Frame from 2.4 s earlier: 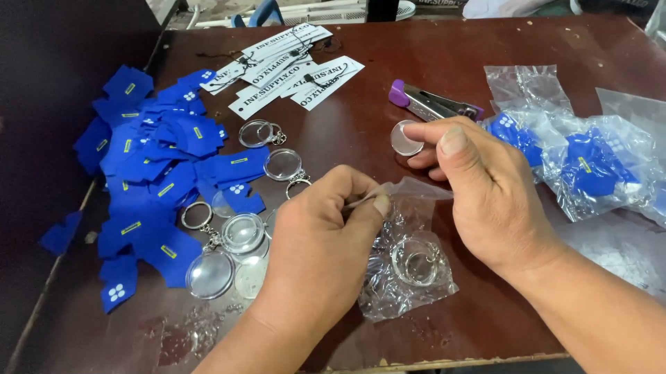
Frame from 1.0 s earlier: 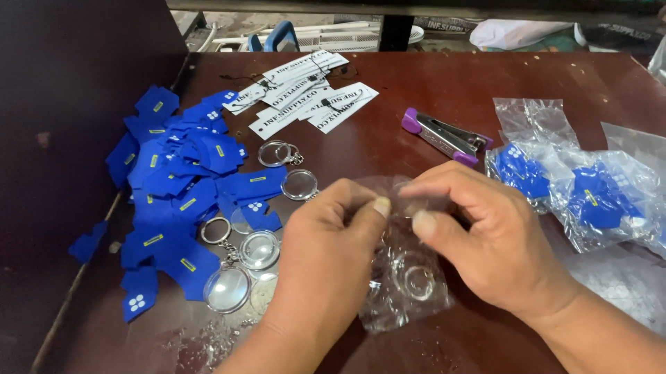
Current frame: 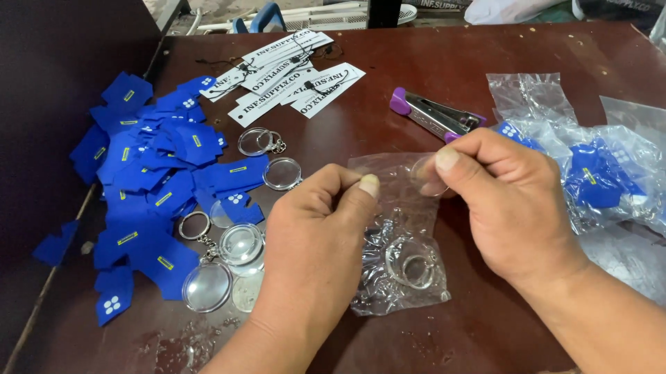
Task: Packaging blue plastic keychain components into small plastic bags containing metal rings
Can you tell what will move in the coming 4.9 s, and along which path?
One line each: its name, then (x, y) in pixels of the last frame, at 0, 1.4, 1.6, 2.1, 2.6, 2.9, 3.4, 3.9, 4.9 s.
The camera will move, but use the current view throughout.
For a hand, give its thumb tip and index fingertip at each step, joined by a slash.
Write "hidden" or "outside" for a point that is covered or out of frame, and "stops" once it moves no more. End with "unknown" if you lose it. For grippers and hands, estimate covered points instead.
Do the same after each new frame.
clear plastic bag with metal keyring: (401, 234) (389, 235) (397, 248) (396, 258) (395, 265) (400, 263) (406, 260) (404, 264) (414, 262)
clear round plastic disc: (430, 175) (427, 166) (428, 165) (423, 156) (414, 182) (413, 198) (438, 167) (416, 183) (435, 168)
left hand: (370, 182)/(375, 213) (357, 168)/(368, 186) (379, 180)/(386, 206) (369, 186)/(378, 211) (387, 196)/(381, 221) (378, 197)/(379, 212) (384, 196)/(380, 220) (387, 199)/(384, 221) (386, 202)/(388, 225)
right hand: (438, 155)/(424, 169) (487, 124)/(426, 157) (517, 131)/(430, 155) (425, 173)/(424, 150) (415, 186)/(414, 175) (408, 208)/(410, 168) (434, 163)/(446, 158) (421, 170)/(420, 187) (446, 157)/(435, 164)

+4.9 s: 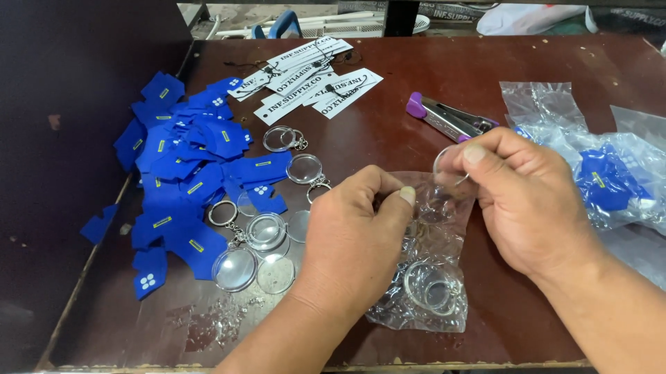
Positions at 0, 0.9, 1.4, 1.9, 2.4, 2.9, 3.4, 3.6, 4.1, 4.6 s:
clear round plastic disc: (452, 165) (436, 196) (425, 197) (440, 179) (444, 169) (446, 151) (437, 179) (441, 176) (448, 173) (437, 179)
right hand: (463, 156)/(451, 162) (441, 181)/(427, 198) (445, 172)/(421, 176) (438, 176)/(444, 175) (453, 161)/(443, 168) (451, 157)/(447, 141) (447, 170)/(431, 175) (451, 168)/(438, 171) (459, 166)/(451, 164) (447, 169)/(433, 175)

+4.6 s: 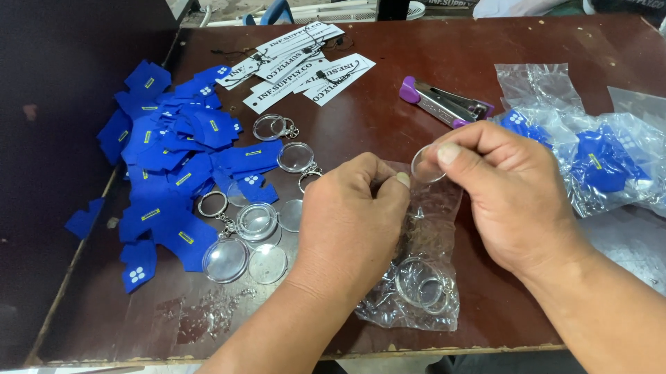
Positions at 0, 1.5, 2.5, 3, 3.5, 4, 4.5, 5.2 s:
clear plastic bag with metal keyring: (420, 249) (419, 251) (420, 252) (419, 253) (416, 249) (418, 250) (418, 251) (409, 238)
clear round plastic disc: (430, 163) (442, 152) (437, 155) (421, 179) (441, 153) (429, 170) (424, 173) (412, 178)
left hand: (398, 178)/(400, 204) (400, 183)/(393, 211) (399, 182)/(396, 209) (398, 181)/(398, 208) (402, 184)/(407, 200) (402, 182)/(409, 198) (405, 189)/(407, 197) (400, 173)/(401, 183)
right hand: (440, 152)/(426, 159) (452, 142)/(442, 148) (447, 142)/(436, 154) (428, 164)/(418, 179) (451, 143)/(443, 146) (435, 155)/(423, 165) (430, 156)/(421, 165) (407, 172)/(407, 195)

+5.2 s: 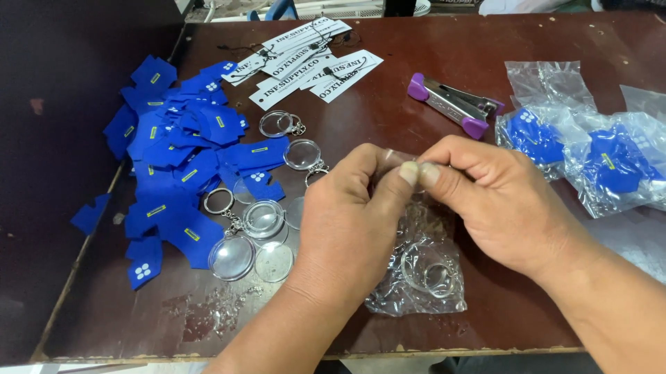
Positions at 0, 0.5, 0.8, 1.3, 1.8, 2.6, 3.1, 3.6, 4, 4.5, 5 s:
clear plastic bag with metal keyring: (418, 237) (441, 186) (441, 175) (445, 168) (446, 151) (429, 148) (415, 152) (429, 203) (421, 208) (413, 205) (417, 219)
clear round plastic disc: (421, 177) (462, 128) (471, 116) (469, 115) (485, 102) (455, 108) (430, 166) (409, 215) (395, 249) (380, 248) (384, 252)
left hand: (410, 171)/(410, 181) (416, 197)/(415, 188) (411, 200)/(416, 185) (402, 192)/(413, 178) (400, 192)/(409, 175) (431, 195)/(432, 194) (394, 157)/(398, 192) (417, 177)/(415, 205) (402, 166)/(410, 185) (396, 161)/(405, 182) (416, 177)/(411, 190)
right hand: (417, 170)/(415, 193) (457, 132)/(452, 119) (467, 122)/(463, 110) (474, 115)/(470, 95) (472, 107)/(473, 55) (443, 115)/(434, 67) (498, 141)/(461, 112) (456, 177)/(440, 182) (463, 169)/(438, 174) (505, 151)/(450, 163) (445, 184)/(428, 197)

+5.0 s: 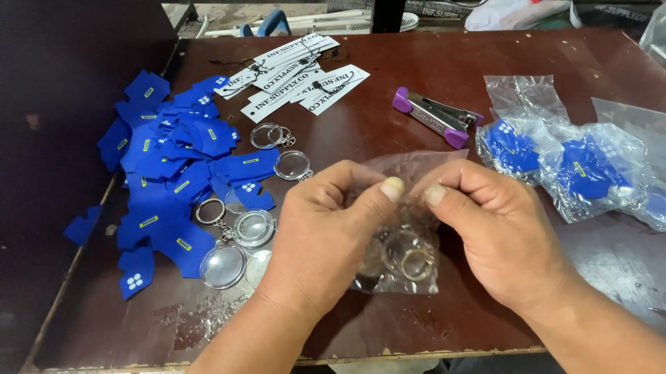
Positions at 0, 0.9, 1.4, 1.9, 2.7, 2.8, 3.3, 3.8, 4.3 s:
clear plastic bag with metal keyring: (401, 225) (408, 238) (410, 236) (409, 240) (412, 240) (413, 245) (427, 259) stops
left hand: (398, 185)/(394, 198) (398, 197)/(395, 217) (390, 192)/(385, 215) (391, 198)/(385, 219) (392, 199)/(382, 222) (395, 201)/(383, 222) (387, 231)/(391, 239) (392, 227)/(398, 215) (391, 219)/(395, 211)
right hand: (426, 192)/(411, 204) (464, 165)/(424, 180) (477, 160)/(425, 180) (487, 163)/(426, 178) (465, 154)/(443, 146) (445, 125)/(430, 112) (281, 177)/(267, 174) (259, 166)/(242, 159) (258, 174)/(241, 156)

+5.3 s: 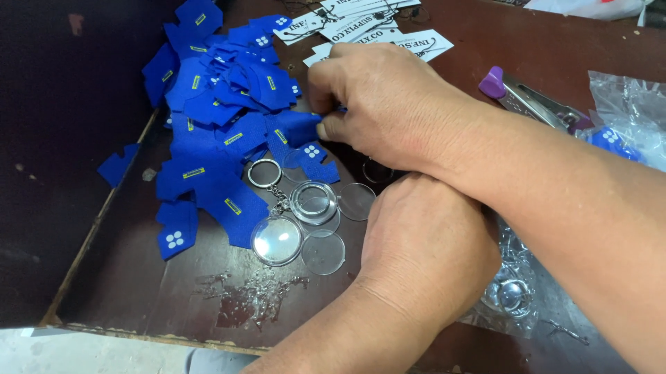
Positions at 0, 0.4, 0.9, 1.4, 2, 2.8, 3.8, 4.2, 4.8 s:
clear plastic bag with metal keyring: (510, 278) (509, 279) (510, 280) (507, 277) (512, 254) (514, 220) (513, 231) (505, 248) (500, 253)
clear round plastic disc: hidden hidden hidden hidden hidden hidden (465, 265) (451, 280) (457, 284)
blue shirt-shaped piece with yellow label: (302, 126) (305, 120) (299, 114) (307, 78) (464, 38) (563, 143) (561, 149) (558, 151) (550, 149)
left hand: (474, 217)/(471, 211) (470, 223)/(470, 214) (472, 218)/(468, 215) (473, 216)/(467, 219) (493, 191)/(477, 209) (494, 166)/(495, 198) (504, 159)/(509, 186) (507, 176)/(500, 202) (497, 186)/(500, 193)
right hand: (323, 136)/(320, 112) (318, 135)/(313, 104) (316, 119)/(333, 109) (320, 90)/(342, 95) (483, 43)/(480, 37) (595, 148)/(588, 142) (590, 156)/(613, 131) (583, 154)/(603, 145) (555, 165)/(575, 152)

